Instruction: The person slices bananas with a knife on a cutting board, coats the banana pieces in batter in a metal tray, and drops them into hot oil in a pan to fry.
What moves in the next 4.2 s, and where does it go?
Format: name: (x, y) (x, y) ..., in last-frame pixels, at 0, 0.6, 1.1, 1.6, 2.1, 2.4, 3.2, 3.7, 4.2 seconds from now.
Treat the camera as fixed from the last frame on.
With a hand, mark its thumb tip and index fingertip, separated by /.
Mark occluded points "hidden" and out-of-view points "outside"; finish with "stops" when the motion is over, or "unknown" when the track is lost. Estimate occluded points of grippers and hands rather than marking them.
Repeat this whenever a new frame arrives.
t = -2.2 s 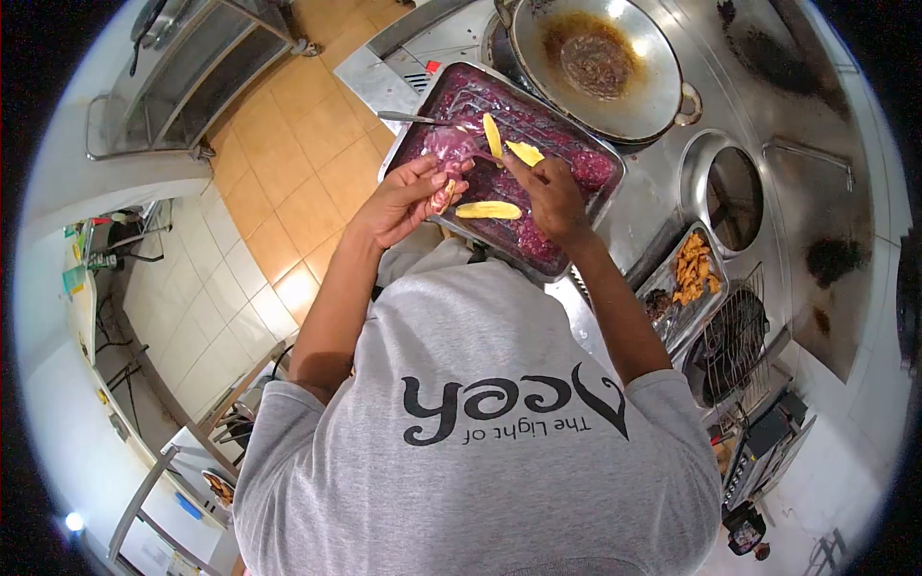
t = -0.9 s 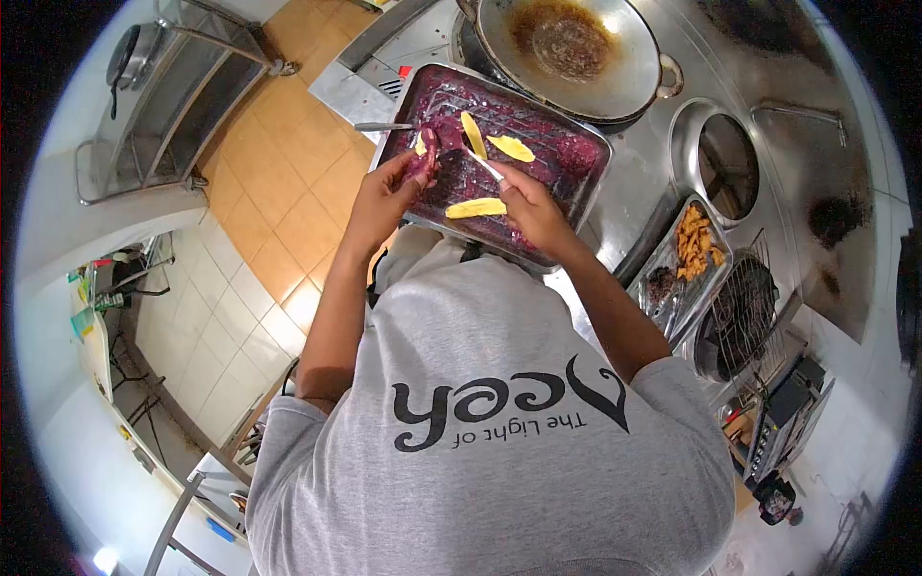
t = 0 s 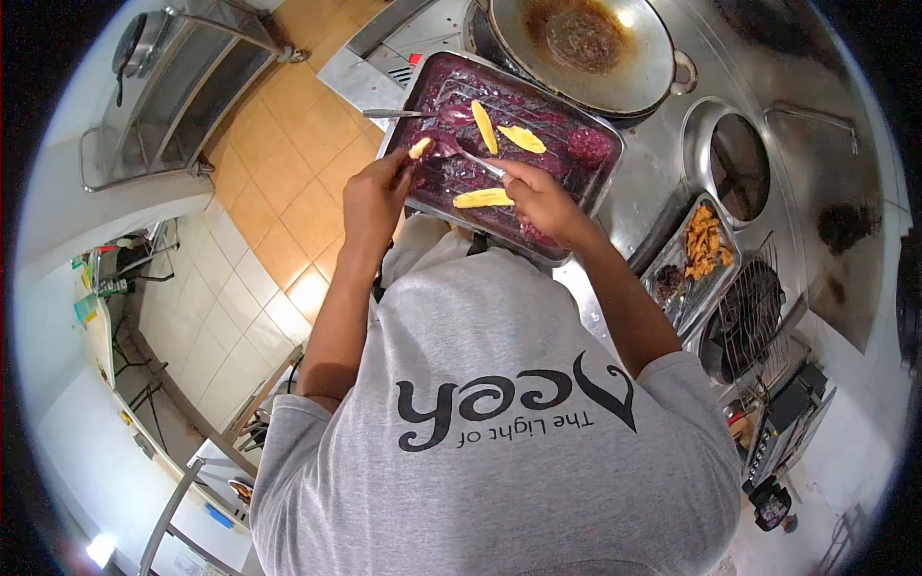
metal spoon: (468, 156) (492, 170) (540, 165) (589, 182) (553, 185) (542, 181) (531, 200) (618, 178) (616, 187)
batter-coated banana slice: (421, 148) (454, 152) (441, 158) (446, 159) (448, 161) (453, 162) (434, 167) (419, 167) (419, 167)
left hand: (410, 170)/(406, 150) (432, 169)/(454, 147) (438, 169)/(445, 152) (445, 143)/(445, 137) (442, 190)/(447, 154) (457, 200)/(465, 162) (474, 214)/(477, 189) (485, 208)/(505, 184) (486, 215)/(512, 193)
right hand: (504, 182)/(483, 161) (515, 185)/(491, 171) (563, 200)/(551, 177) (600, 213)/(595, 191) (570, 215)/(562, 190) (567, 209)/(556, 187) (563, 213)/(549, 203) (634, 218)/(628, 189) (629, 234)/(625, 201)

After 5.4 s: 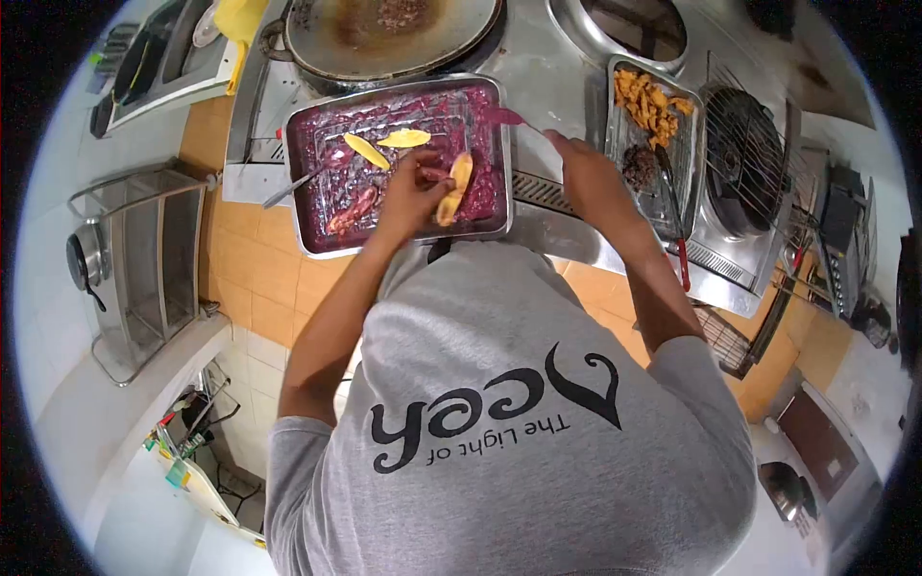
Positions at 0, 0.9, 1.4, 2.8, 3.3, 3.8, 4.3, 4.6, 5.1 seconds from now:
metal spoon: (524, 124) (473, 164) stops
red-handled metal tongs: (668, 219) (668, 219) (680, 236) (381, 9) (386, 40) (432, 60) stops
dark fried banana fritter: (401, 13) (401, 13) (401, 13) (333, 8) (334, 39) (371, 62) stops
left hand: (451, 184)/(438, 153) (455, 194)/(443, 184) (440, 173)/(435, 166) (398, 204)/(394, 197) (402, 203)/(398, 196) (405, 190)/(402, 184) (403, 184)/(401, 177) stops
right hand: (568, 171)/(549, 135) (609, 195)/(630, 175) (680, 288)/(701, 268) (408, 13)/(418, 28) (440, 60)/(437, 40) (506, 87)/(493, 60) stops

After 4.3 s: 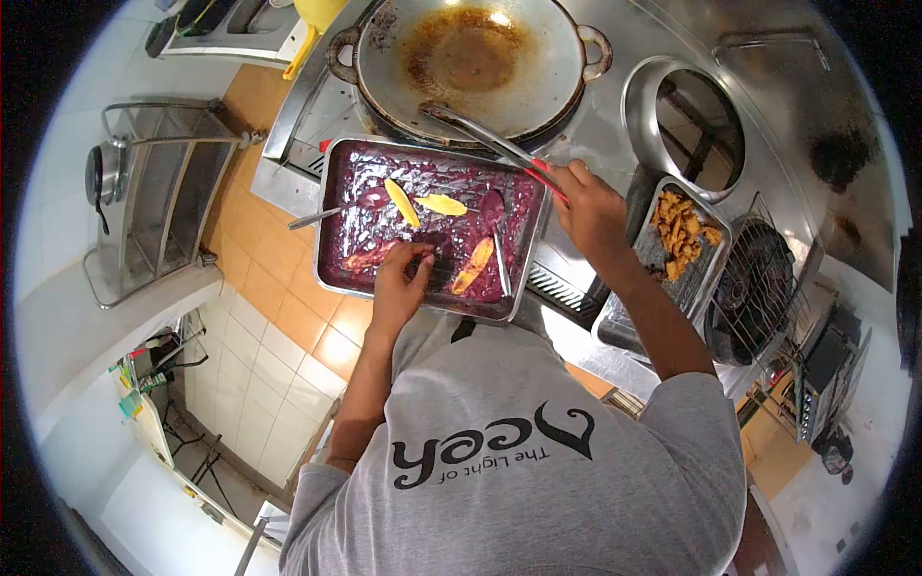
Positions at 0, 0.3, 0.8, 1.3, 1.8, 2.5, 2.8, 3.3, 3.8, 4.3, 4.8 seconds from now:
red-handled metal tongs: (494, 144) (495, 144) (495, 144) (496, 145) (498, 146) (505, 148) (519, 152) (590, 126) (599, 49) (550, 9) (485, 27)
dark fried banana fritter: (434, 109) (433, 110) (432, 110) (432, 109) (433, 108) (434, 108) (446, 115) (519, 99) (541, 32) outside (444, 3)
left hand: (429, 257)/(428, 248) (429, 257)/(429, 247) (432, 256)/(431, 248) (432, 258)/(431, 250) (433, 259)/(432, 250) (428, 257)/(427, 249) (423, 258)/(421, 248) (430, 259)/(428, 250) (407, 271)/(406, 262) stops
right hand: (558, 197)/(553, 169) (558, 197)/(553, 169) (558, 196)/(552, 169) (557, 195)/(552, 170) (557, 195)/(553, 170) (561, 195)/(557, 169) (574, 193)/(571, 170) (651, 161)/(644, 138) (656, 81)/(655, 64) (607, 33)/(609, 22) (533, 63)/(541, 49)

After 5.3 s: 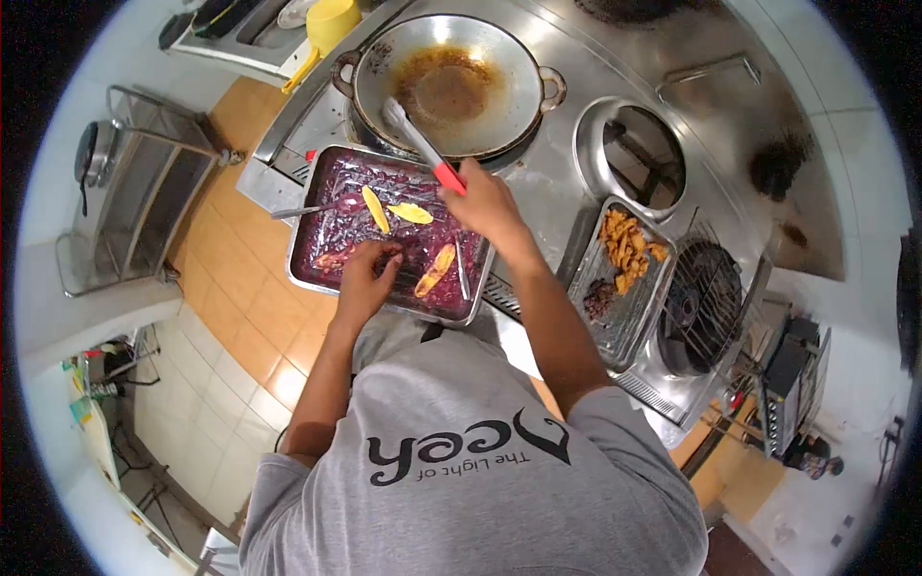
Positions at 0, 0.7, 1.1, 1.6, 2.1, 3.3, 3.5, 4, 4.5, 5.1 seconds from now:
metal spoon: (460, 259) (460, 259) (460, 259) (460, 259) (460, 259) (477, 238) (470, 230) (491, 230) (480, 236) (477, 254)
long banana slice: (435, 271) (435, 271) (435, 271) (441, 261) (439, 266) (442, 275) (444, 272) (446, 273) (449, 275) (417, 289)
red-handled metal tongs: (426, 148) (640, 369) (625, 363) (597, 343) (574, 327) stops
dark fried banana fritter: (393, 112) (634, 304) (602, 300) stops
left hand: (397, 259)/(396, 250) (411, 246)/(411, 237) (403, 257)/(401, 244) (436, 278)/(426, 265) (428, 280)/(421, 268) (428, 278)/(420, 257) (424, 289)/(416, 271) (432, 287)/(425, 273) (438, 289)/(431, 269) (411, 300)/(407, 289)
right hand: (444, 191)/(460, 181) (619, 408)/(633, 409) (600, 395)/(619, 397) (587, 379)/(615, 372) (467, 301)/(475, 292) (498, 265)/(507, 269) (484, 250)/(488, 255) (518, 245)/(520, 240) (515, 244)/(513, 239) (510, 250)/(501, 244)

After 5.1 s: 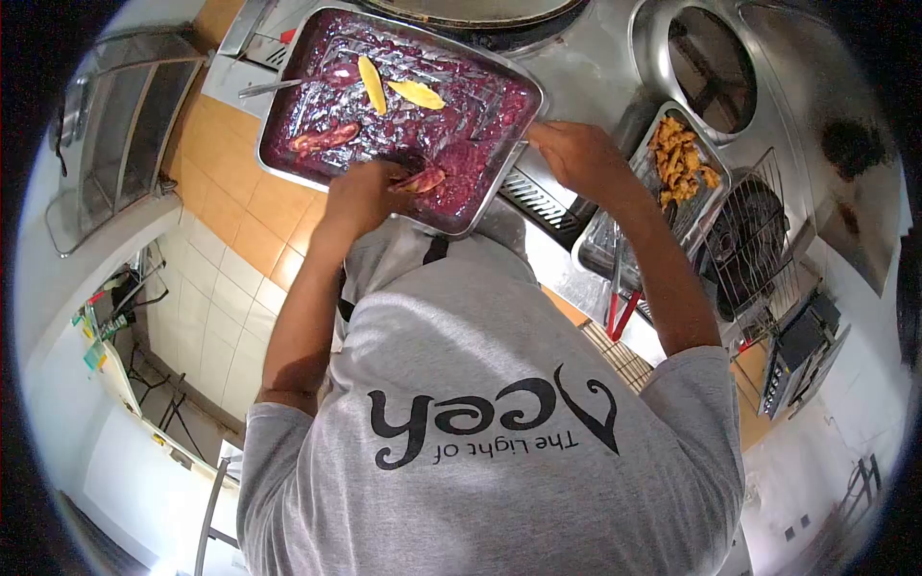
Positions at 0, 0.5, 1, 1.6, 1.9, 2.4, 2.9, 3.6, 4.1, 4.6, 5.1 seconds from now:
metal spoon: (497, 143) (490, 172) (483, 122) (472, 117) (471, 130) (514, 86) (508, 135) (491, 149) stops
long banana slice: (419, 181) (395, 139) (409, 125) (418, 124) (419, 128) (420, 135) (377, 146) (367, 147) (380, 134) (367, 137) (377, 142)
left hand: (410, 196)/(405, 183) (388, 163)/(393, 143) (384, 150)/(397, 119) (338, 107)/(417, 109) (338, 112)/(413, 111) (386, 139)/(409, 123) (394, 139)/(399, 141) (392, 136)/(387, 143) (393, 147)/(383, 115) (351, 95)/(393, 82) (375, 119)/(392, 112)
right hand: (541, 144)/(530, 135) (528, 155)/(528, 155) (552, 138)/(549, 137) (537, 146)/(531, 130) (539, 151)/(536, 144) (587, 117)/(586, 116) (559, 147)/(561, 147) (537, 149)/(537, 149) stops

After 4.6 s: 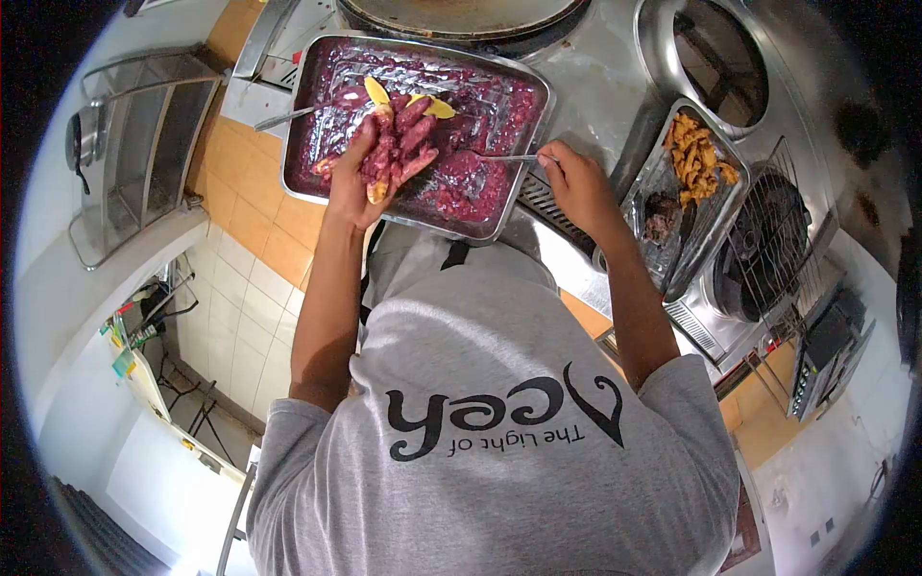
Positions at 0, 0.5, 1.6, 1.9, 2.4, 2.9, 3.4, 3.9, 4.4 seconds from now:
long banana slice: (380, 156) (392, 159) (391, 136) (397, 131) (396, 173) (397, 178) (388, 168) (400, 125) outside
left hand: (362, 116)/(402, 101) (389, 136)/(404, 128) (400, 140)/(399, 126) (423, 150)/(405, 114) (379, 117)/(403, 126) (393, 133)/(417, 125) (399, 172)/(398, 158) (396, 120)/(399, 115) (448, 2)/outside

